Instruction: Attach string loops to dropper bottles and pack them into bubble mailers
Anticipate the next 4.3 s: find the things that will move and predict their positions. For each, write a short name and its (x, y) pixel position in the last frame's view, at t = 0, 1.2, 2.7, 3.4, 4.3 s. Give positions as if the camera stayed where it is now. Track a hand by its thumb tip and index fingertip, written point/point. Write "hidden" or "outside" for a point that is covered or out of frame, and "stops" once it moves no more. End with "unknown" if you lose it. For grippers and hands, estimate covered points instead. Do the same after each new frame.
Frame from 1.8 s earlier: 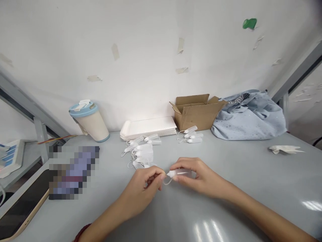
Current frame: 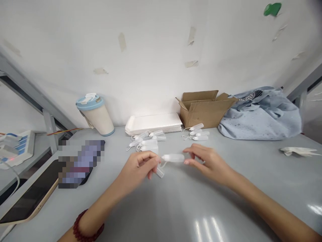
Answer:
translucent dropper bottle with white cap: (173, 158) (150, 144) hidden hidden hidden
translucent dropper bottle with white cap: (197, 126) (197, 126) (184, 156) (184, 161) (184, 162)
left hand: (159, 157)/(160, 167) (142, 139)/(142, 140) (164, 158)/(164, 155) (166, 162)/(168, 163) (166, 165)/(170, 169)
right hand: (185, 159)/(183, 155) (202, 143)/(199, 140) (186, 157)/(182, 158) (186, 162)/(178, 161) (187, 165)/(180, 163)

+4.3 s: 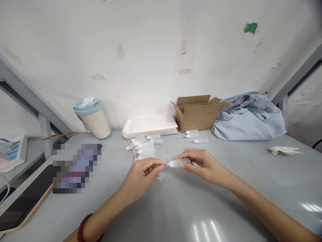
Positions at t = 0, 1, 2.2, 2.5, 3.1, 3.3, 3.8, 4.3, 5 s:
translucent dropper bottle with white cap: (179, 163) (176, 164) (173, 162) (146, 145) hidden hidden hidden hidden hidden
translucent dropper bottle with white cap: (201, 141) (201, 141) (201, 141) (201, 141) (200, 142) (199, 146) (180, 163) (178, 166) (178, 169)
left hand: (162, 166)/(165, 170) (163, 168)/(165, 168) (160, 163)/(159, 171) (139, 144)/(140, 145) (145, 152)/(147, 147) (151, 158)/(154, 154) (162, 168)/(163, 158) (162, 170)/(165, 172) (164, 172)/(165, 173)
right hand: (181, 165)/(175, 163) (179, 165)/(171, 162) (178, 165)/(172, 158) (193, 144)/(188, 140) (202, 146)/(197, 142) (197, 148)/(195, 147) (180, 161)/(175, 165) (178, 162)/(174, 166) (178, 163)/(173, 170)

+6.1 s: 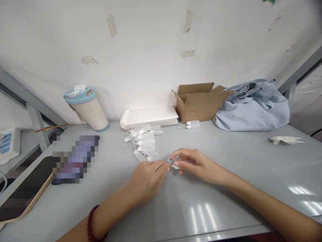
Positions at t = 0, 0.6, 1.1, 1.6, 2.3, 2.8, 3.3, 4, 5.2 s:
translucent dropper bottle with white cap: (178, 165) (180, 162) (179, 168) (178, 168) (184, 159) (172, 159) (151, 155) hidden hidden
translucent dropper bottle with white cap: (194, 126) (194, 126) (194, 126) (194, 126) (194, 126) (194, 126) (193, 128) (186, 136) (178, 153)
left hand: (165, 168)/(165, 176) (167, 166)/(169, 167) (166, 168)/(167, 177) (166, 170)/(167, 178) (167, 163)/(170, 167) (156, 156)/(157, 163) (139, 152)/(132, 164) (158, 159)/(157, 157) (160, 161)/(156, 173)
right hand: (176, 163)/(170, 163) (177, 159)/(172, 160) (176, 164)/(171, 166) (175, 165)/(170, 166) (180, 158)/(176, 158) (189, 133)/(187, 137) (195, 133)/(191, 127) (188, 138)/(183, 135) (182, 155)/(174, 151)

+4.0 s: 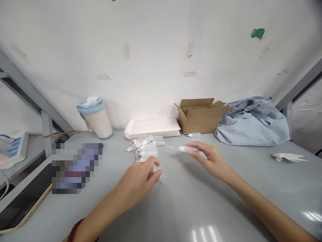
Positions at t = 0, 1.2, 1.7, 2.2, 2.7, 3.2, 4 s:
translucent dropper bottle with white cap: (188, 149) (180, 166) (181, 167) (178, 171) (178, 175) (179, 171) (179, 170)
left hand: (160, 171)/(159, 169) (163, 173)/(157, 186) (162, 172)/(159, 185) (163, 176)/(157, 190) (168, 179)/(159, 201) (168, 175)/(168, 187) (170, 180)/(171, 178)
right hand: (190, 151)/(185, 147) (184, 168)/(176, 163) (184, 169)/(176, 164) (184, 173)/(174, 168) (187, 174)/(175, 170) (188, 171)/(176, 166) (190, 170)/(178, 167)

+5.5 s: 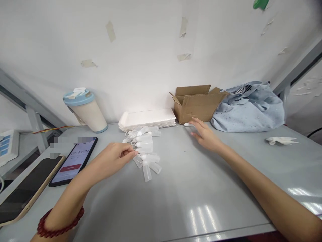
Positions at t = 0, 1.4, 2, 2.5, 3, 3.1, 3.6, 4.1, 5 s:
translucent dropper bottle with white cap: (190, 124) (180, 147) (176, 154) (175, 157) (175, 158) (174, 158) (175, 158) (173, 162) (173, 164)
left hand: (139, 152)/(129, 163) (155, 155)/(155, 147) (154, 153)/(157, 163) (158, 156)/(161, 167) (158, 157)/(162, 167) (158, 156)/(161, 167) (158, 156)/(161, 168) (161, 162)/(161, 176) (161, 166)/(161, 177)
right hand: (193, 133)/(188, 124) (181, 151)/(176, 146) (177, 157)/(171, 157) (177, 161)/(169, 160) (177, 162)/(169, 159) (177, 162)/(169, 159) (177, 162)/(168, 160) (175, 168)/(169, 165) (174, 169)/(168, 166)

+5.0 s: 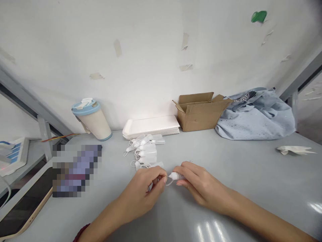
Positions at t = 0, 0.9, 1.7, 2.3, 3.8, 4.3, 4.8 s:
translucent dropper bottle with white cap: (178, 176) (148, 156) hidden hidden hidden hidden hidden
white bubble mailer: (151, 124) (151, 124) (149, 128) (197, 170) (203, 155) (201, 158) (202, 154)
left hand: (165, 178)/(165, 190) (138, 155)/(127, 168) (127, 137)/(129, 151) (170, 183)/(169, 193) (137, 145)/(140, 147) (156, 158)/(160, 151) (133, 141)/(134, 142)
right hand: (179, 183)/(172, 178) (176, 148)/(171, 143) (173, 129)/(172, 135) (184, 184)/(172, 154) (191, 161)/(183, 143) (189, 164)/(180, 148) (191, 159)/(184, 143)

